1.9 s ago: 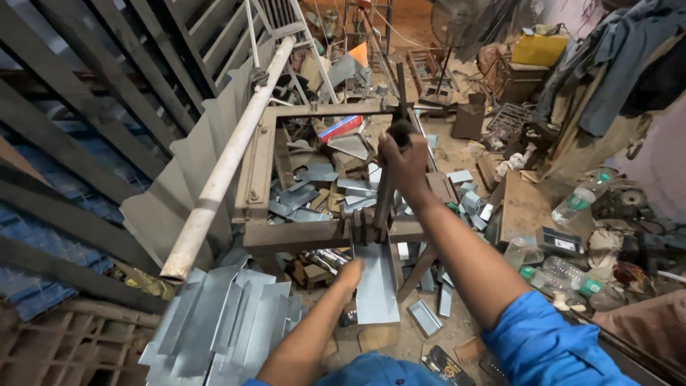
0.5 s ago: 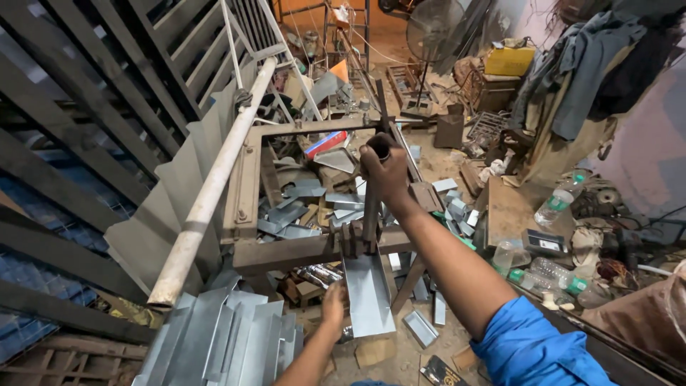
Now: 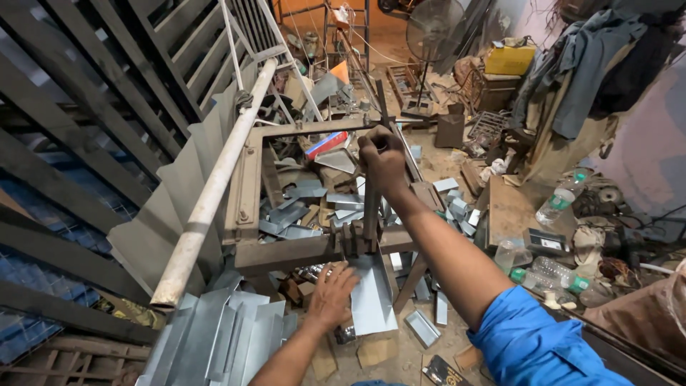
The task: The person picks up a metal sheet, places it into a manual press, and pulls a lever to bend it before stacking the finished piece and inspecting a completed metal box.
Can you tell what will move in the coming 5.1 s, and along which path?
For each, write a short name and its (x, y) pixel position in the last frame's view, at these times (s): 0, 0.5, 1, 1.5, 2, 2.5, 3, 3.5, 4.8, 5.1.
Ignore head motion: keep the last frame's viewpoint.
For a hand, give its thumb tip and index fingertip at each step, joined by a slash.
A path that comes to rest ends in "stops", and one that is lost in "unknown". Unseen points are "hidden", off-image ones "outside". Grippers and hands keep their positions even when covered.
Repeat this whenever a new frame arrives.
galvanized sheet metal box: (372, 295) (373, 293) (372, 289) (373, 290) (373, 286) (374, 285) (388, 287) (346, 278) (343, 292) (338, 277)
dark steel pipe press lever: (373, 193) (373, 188) (370, 175) stops
left hand: (345, 304)/(357, 277) (344, 296)/(354, 280) (348, 293)/(350, 277) (355, 296)/(349, 285) (354, 288)/(351, 276) (360, 286)/(356, 268) (387, 293)/(374, 283) (336, 296)/(321, 267) (318, 282)/(339, 284) (307, 266)/(335, 263)
right hand: (361, 140)/(365, 148) (360, 124)/(364, 134) (354, 109)/(362, 113) (349, 114)/(358, 117) (345, 111)/(358, 110) (348, 109)/(358, 111) (349, 105)/(361, 107) (350, 111)/(363, 112) (347, 113)/(359, 116) (350, 108)/(362, 110)

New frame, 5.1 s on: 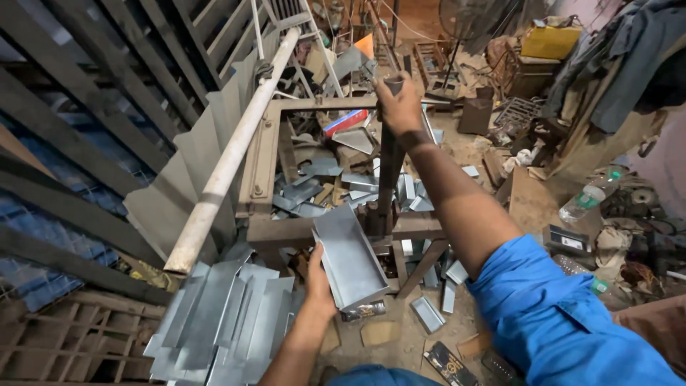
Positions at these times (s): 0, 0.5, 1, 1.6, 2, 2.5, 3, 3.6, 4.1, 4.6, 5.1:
galvanized sheet metal box: (349, 257) (351, 259) (360, 292) (372, 283) (373, 282) (374, 279) (375, 273) (377, 270) (375, 265) (372, 268) (374, 270)
dark steel pipe press lever: (388, 154) (388, 155) (389, 151) (382, 144) (382, 143) (379, 141) (382, 142) (387, 144) (389, 145) (385, 151) (386, 152)
left hand: (319, 244)/(348, 243) (327, 246)/(344, 248) (339, 285)/(336, 286) (355, 272)/(352, 272) (356, 271)/(353, 270) (359, 272)/(354, 268) (360, 262)/(358, 257) stops
right hand: (375, 82)/(387, 85) (374, 83)/(386, 87) (376, 81)/(386, 82) (374, 132)/(396, 102) (374, 132)/(396, 103) (371, 134)/(390, 111) (373, 135)/(393, 114) (377, 145)/(399, 121) (380, 160)/(374, 154) (375, 158)/(380, 147) (370, 95)/(383, 81)

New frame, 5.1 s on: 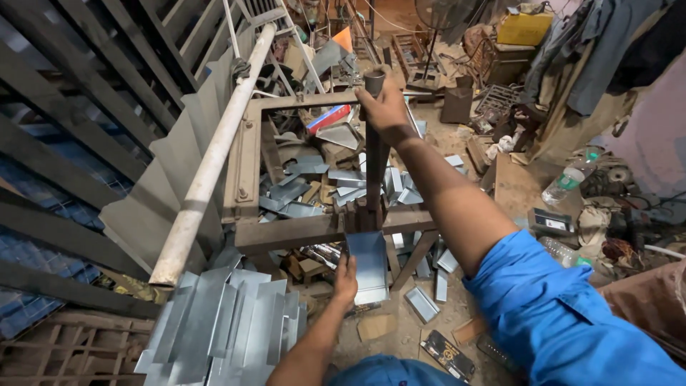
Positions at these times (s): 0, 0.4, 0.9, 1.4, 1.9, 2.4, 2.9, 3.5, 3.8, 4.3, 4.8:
galvanized sheet metal box: (368, 267) (368, 270) (366, 271) (380, 313) (380, 313) (380, 313) (380, 313) (380, 313) (380, 313) (362, 259) (382, 265)
dark steel pipe press lever: (374, 148) (378, 152) (378, 163) (377, 174) (388, 212) (390, 230) (393, 262) (392, 254) (392, 259) (396, 251) (391, 212)
left hand: (353, 257)/(345, 253) (354, 259)/(347, 254) (349, 251)/(339, 246) (388, 103)/(394, 103) (401, 193)/(410, 186) (401, 220)/(410, 213) (409, 281)/(422, 272) (405, 275)/(419, 263) (408, 280)/(419, 272) (426, 282)/(417, 275) (413, 192)/(409, 203)
right hand: (356, 91)/(368, 75) (363, 99)/(375, 85) (364, 114)/(371, 108) (367, 128)/(371, 127) (376, 197)/(382, 198) (385, 220)/(387, 207) (387, 274)/(386, 264) (381, 274)/(385, 261) (382, 277)/(383, 261) (365, 323)/(360, 295) (358, 291)/(352, 283)

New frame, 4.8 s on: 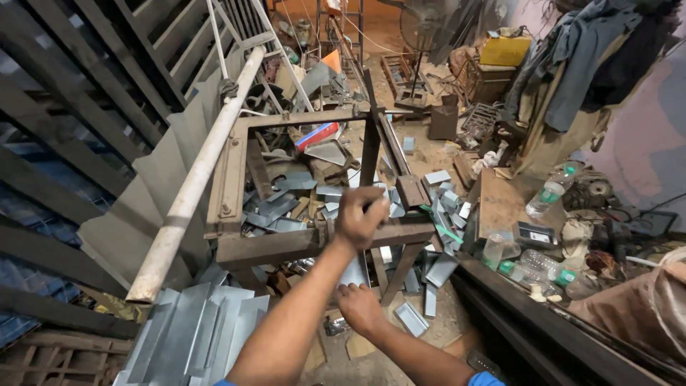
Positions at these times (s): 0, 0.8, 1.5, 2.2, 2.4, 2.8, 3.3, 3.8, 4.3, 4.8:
galvanized sheet metal box: (355, 274) (352, 262) (345, 248) (342, 236) (341, 232) (345, 237) (338, 252) (333, 248) (344, 237) (338, 235)
dark steel pipe press lever: (364, 223) (362, 214) (356, 188) (358, 174) (358, 172) (362, 175) (360, 173) stops
left hand: (384, 203)/(382, 215) (389, 193)/(386, 203) (373, 129)/(373, 129) (374, 108)/(377, 122) (373, 109)/(376, 123) (371, 107)/(377, 121) (367, 105)/(373, 112) (364, 105)/(370, 115) (369, 111)/(371, 121) (362, 105)/(369, 119)
right hand: (339, 304)/(334, 296) (346, 295)/(342, 292) (344, 285)/(341, 278) (350, 280)/(350, 272) (348, 281)/(347, 274) (348, 285)/(345, 271) (352, 279)/(355, 267) (353, 284)/(351, 270) (342, 285)/(340, 265) (348, 281)/(343, 253)

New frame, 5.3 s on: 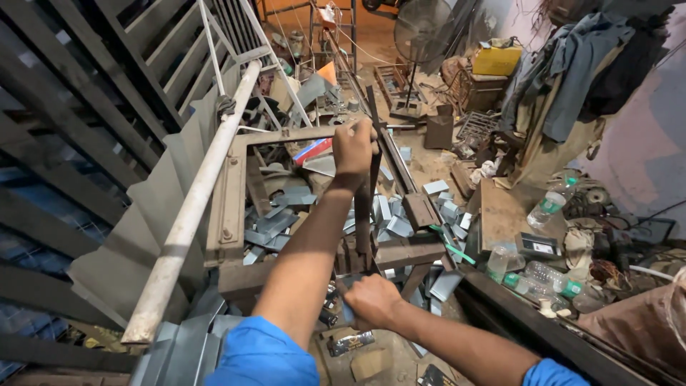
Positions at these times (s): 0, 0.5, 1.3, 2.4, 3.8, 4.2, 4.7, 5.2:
galvanized sheet metal box: (349, 294) (348, 296) (340, 297) (429, 291) (367, 286) (367, 285) (378, 284) (374, 275)
dark steel pipe press lever: (363, 196) (363, 192) (358, 191) (381, 339) (390, 367) stops
left hand: (367, 121)/(373, 138) (366, 116)/(372, 132) (362, 116)/(368, 131) (382, 351)/(382, 325) (312, 288)/(318, 273) (318, 287)/(314, 271) (322, 278)/(319, 270) (324, 273)/(329, 292)
right hand: (360, 319)/(363, 305) (348, 321)/(356, 297) (339, 329)/(356, 315) (431, 336)/(457, 294) (412, 269)/(394, 273) (412, 272)/(391, 263) (443, 268)/(397, 274) (430, 261)/(394, 264)

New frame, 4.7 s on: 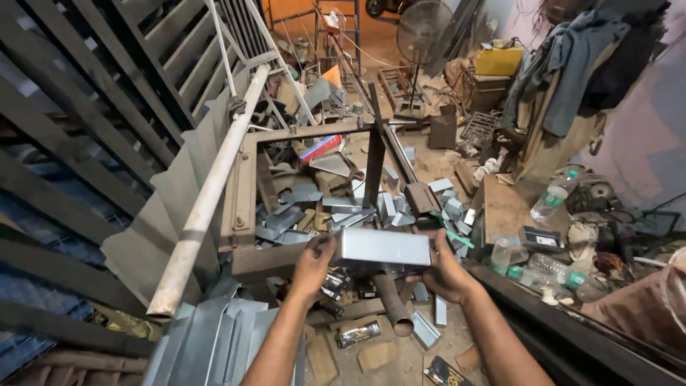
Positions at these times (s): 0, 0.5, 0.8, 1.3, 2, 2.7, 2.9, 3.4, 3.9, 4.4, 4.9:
galvanized sheet metal box: (384, 249) (379, 242) (376, 252) (367, 252) (356, 240) (359, 254) (380, 261) (452, 335) (467, 271) (479, 218) (476, 222)
dark steel pipe press lever: (391, 300) (391, 300) (391, 300) (391, 300) (391, 300) (391, 300) (391, 300) (380, 281) (389, 278) stops
left hand: (334, 241)/(331, 238) (335, 239)/(340, 258) (330, 245)/(332, 241) (341, 269)/(353, 267) (313, 250)/(312, 237) (319, 256)/(312, 235) (342, 254)/(335, 227) (413, 323)/(413, 315) (416, 320)/(413, 319) (410, 314)/(409, 315) (409, 309)/(408, 309)
right hand: (442, 232)/(401, 241) (431, 226)/(398, 231) (434, 236)/(402, 239) (389, 269)/(394, 220) (397, 265)/(401, 223) (406, 274)/(405, 226) (417, 270)/(422, 230) (474, 352)/(480, 339) (487, 366)/(494, 370) (491, 264)/(505, 253) (464, 358)/(458, 354)

